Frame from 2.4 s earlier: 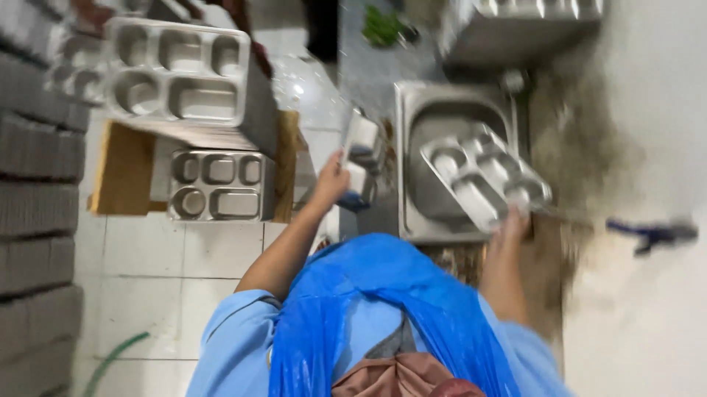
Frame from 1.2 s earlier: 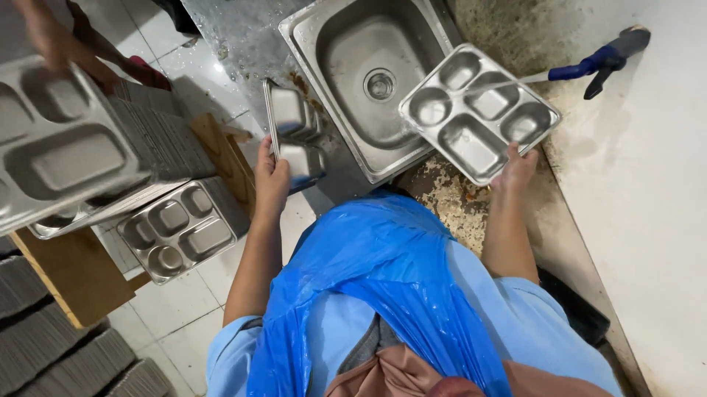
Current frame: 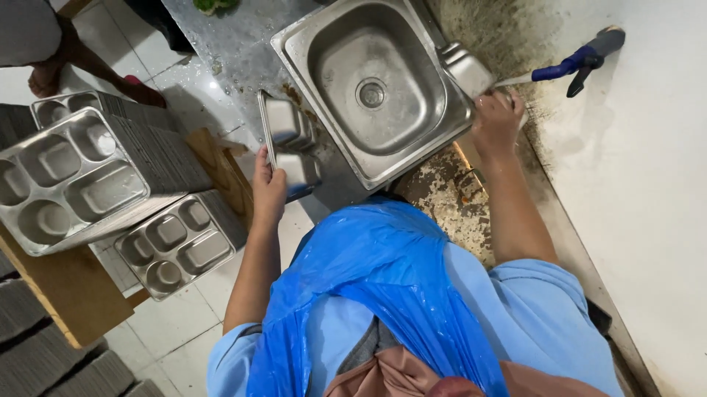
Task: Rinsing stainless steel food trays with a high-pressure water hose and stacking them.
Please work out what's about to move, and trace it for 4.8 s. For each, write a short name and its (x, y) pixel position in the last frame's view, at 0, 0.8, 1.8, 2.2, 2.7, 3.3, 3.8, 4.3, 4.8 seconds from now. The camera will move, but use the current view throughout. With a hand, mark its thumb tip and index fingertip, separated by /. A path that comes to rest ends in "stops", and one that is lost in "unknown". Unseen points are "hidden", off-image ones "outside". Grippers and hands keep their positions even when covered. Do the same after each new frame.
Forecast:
steel compartment tray: (477, 79) (482, 102) (54, 210) (8, 205) (8, 205) (34, 184) (49, 178) stops
steel compartment tray: (291, 146) (276, 153) (209, 304) (206, 319) (202, 266) (213, 322) (212, 244) (272, 173) (286, 166)
steel compartment tray: (281, 146) (268, 154) (206, 311) (204, 324) (198, 273) (210, 327) (207, 249) (269, 181) (281, 179)
left hand: (281, 177)/(266, 145) (259, 186)/(245, 156) (224, 332)/(200, 315) (226, 339)/(199, 327) (226, 291)/(194, 280) (230, 341)/(205, 328) (217, 264)/(192, 250) (303, 197)/(278, 166) (304, 195)/(280, 173)
right hand: (482, 105)/(477, 110) (489, 153)/(493, 167) (157, 148)/(156, 127) (156, 177)/(151, 150) (141, 179)/(146, 146) (114, 168)/(110, 132) (221, 239)/(225, 229) (274, 198)/(276, 186) (294, 190)/(301, 172)

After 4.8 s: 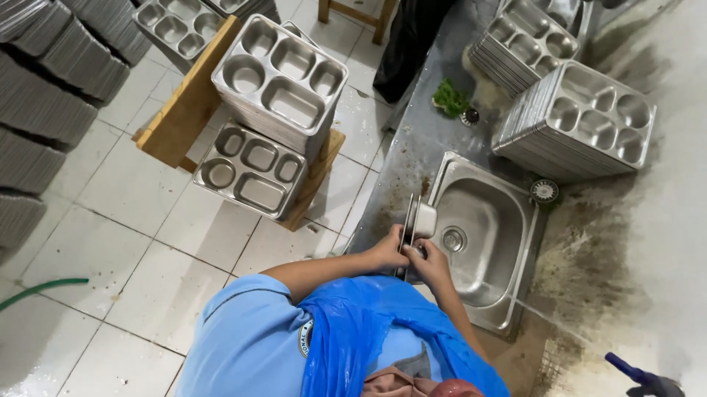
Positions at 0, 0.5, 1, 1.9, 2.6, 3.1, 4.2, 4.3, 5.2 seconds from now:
steel compartment tray: (419, 232) (480, 259) (497, 276) (505, 274) (512, 325) (551, 294) (581, 316) (585, 327) (588, 342)
steel compartment tray: (408, 234) (400, 230) (402, 219) (433, 230) (421, 222) (418, 223) (402, 215) (398, 215) (404, 217)
left hand: (412, 259)/(408, 230) (391, 226)/(389, 206) (389, 217)/(388, 199) (415, 226)/(422, 211) (409, 216)/(410, 202) (404, 219)/(408, 205) (386, 216)/(387, 195) (383, 216)/(384, 194) (391, 219)/(391, 197)
right hand: (405, 248)/(414, 243) (507, 281)/(504, 286) (514, 319)/(509, 322) (507, 308)/(500, 304) (513, 361)/(506, 359) (532, 306)/(526, 311) (561, 348)/(554, 343) (564, 358)/(556, 355) (568, 388)/(564, 385)

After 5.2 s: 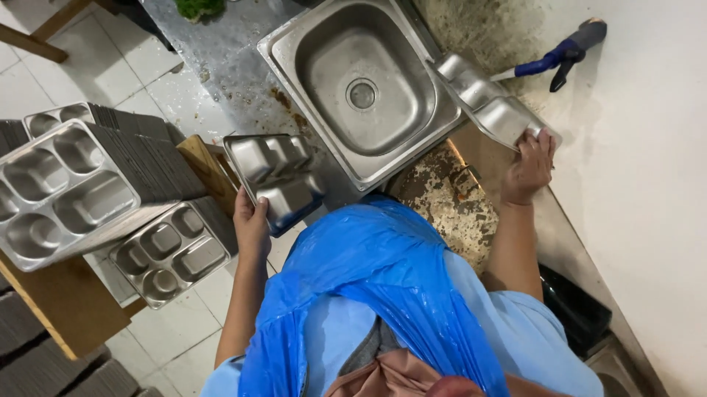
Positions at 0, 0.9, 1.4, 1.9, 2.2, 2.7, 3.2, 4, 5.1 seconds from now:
steel compartment tray: (492, 105) (254, 151) (69, 170) (51, 194) stops
steel compartment tray: (274, 180) (246, 265) (246, 324) (236, 318) (219, 258) (265, 151) (412, 54) (434, 114) (449, 69)
left hand: (265, 198)/(245, 181) (243, 284)/(227, 266) (252, 347)/(236, 341) (238, 340)/(211, 334) (242, 272)/(203, 260) (296, 210)/(279, 182) (266, 216)/(258, 200) (264, 205)/(258, 190) (279, 206)/(274, 190)
right hand: (520, 146)/(518, 143) (322, 107)/(319, 104) (127, 131)/(130, 124) (165, 218)/(170, 220) (212, 263)/(227, 258) (315, 128)/(317, 125) (445, 79)/(449, 88) (465, 138)/(481, 139) (467, 101)/(463, 113)

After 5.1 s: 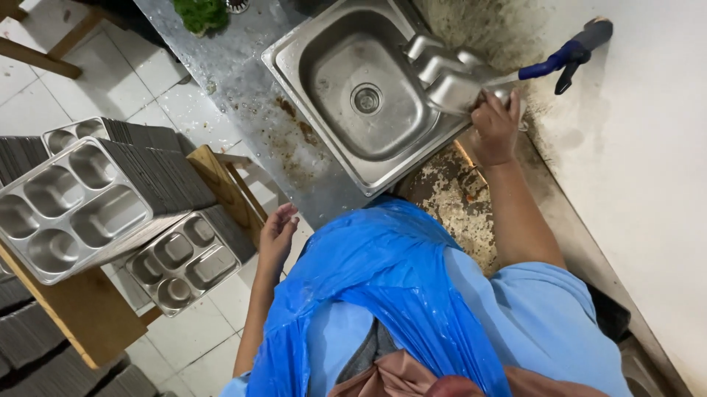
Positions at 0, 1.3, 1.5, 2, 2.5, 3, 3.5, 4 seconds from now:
steel compartment tray: (462, 79) (290, 183) (171, 185) (71, 210) (71, 210) (71, 210) (71, 210) hidden
left hand: (295, 219)/(290, 204) (256, 271)/(251, 257) (241, 318)/(232, 307) (242, 342)/(234, 333) (264, 226)/(249, 214) (304, 157)/(253, 143) stops
right hand: (481, 110)/(477, 122) (344, 160)/(365, 163) (226, 162)/(230, 148) (136, 196)/(123, 165) (334, 131)/(336, 119) outside outside outside

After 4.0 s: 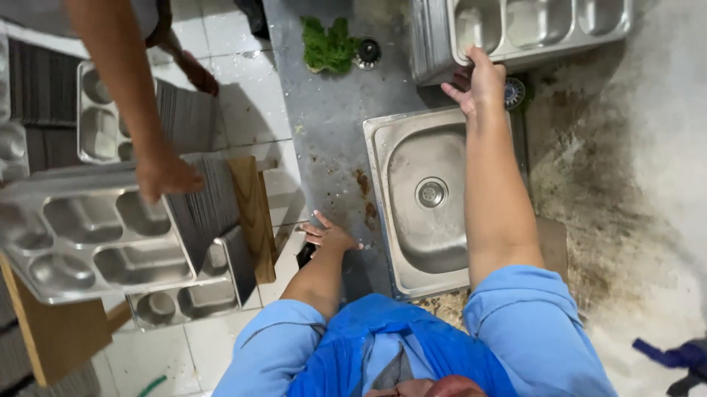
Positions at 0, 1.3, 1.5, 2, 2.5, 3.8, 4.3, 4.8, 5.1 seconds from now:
small bunch of steel trays: (541, 20) outside outside outside (556, 128) (442, 197) stops
small bunch of steel trays: hidden hidden hidden hidden hidden (517, 27) (517, 27) (518, 3) outside
right hand: (478, 46)/(475, 54) (516, 10)/(511, 29) outside/(508, 11) (518, 10)/(523, 9) (594, 199)/(588, 169) (474, 204)/(481, 195) (427, 60)/(449, 41) (457, 44)/(467, 36) (499, 41)/(513, 36)

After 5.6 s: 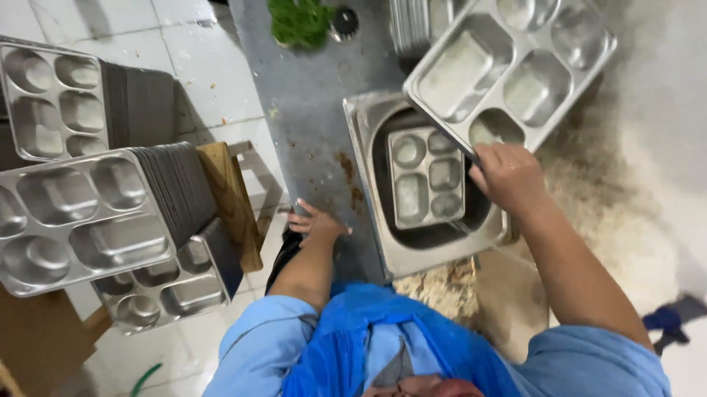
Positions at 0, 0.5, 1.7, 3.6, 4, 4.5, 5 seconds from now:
small bunch of steel trays: (510, 75) (436, 171) (430, 180) stops
tall stack of steel trays: (425, 24) (425, 24) (485, 16) (466, 20) (468, 28) (471, 34) hidden
left hand: (348, 229)/(298, 199) (353, 229)/(300, 200) (353, 228)/(296, 201) (388, 8)/outside (370, 8)/(374, 11) outside unknown
right hand: (472, 162)/(482, 150) (449, 228)/(446, 221) (441, 30)/(453, 36) (481, 62)/(488, 34) (479, 59)/(482, 52) (450, 186)/(450, 182) (451, 198)/(447, 191)

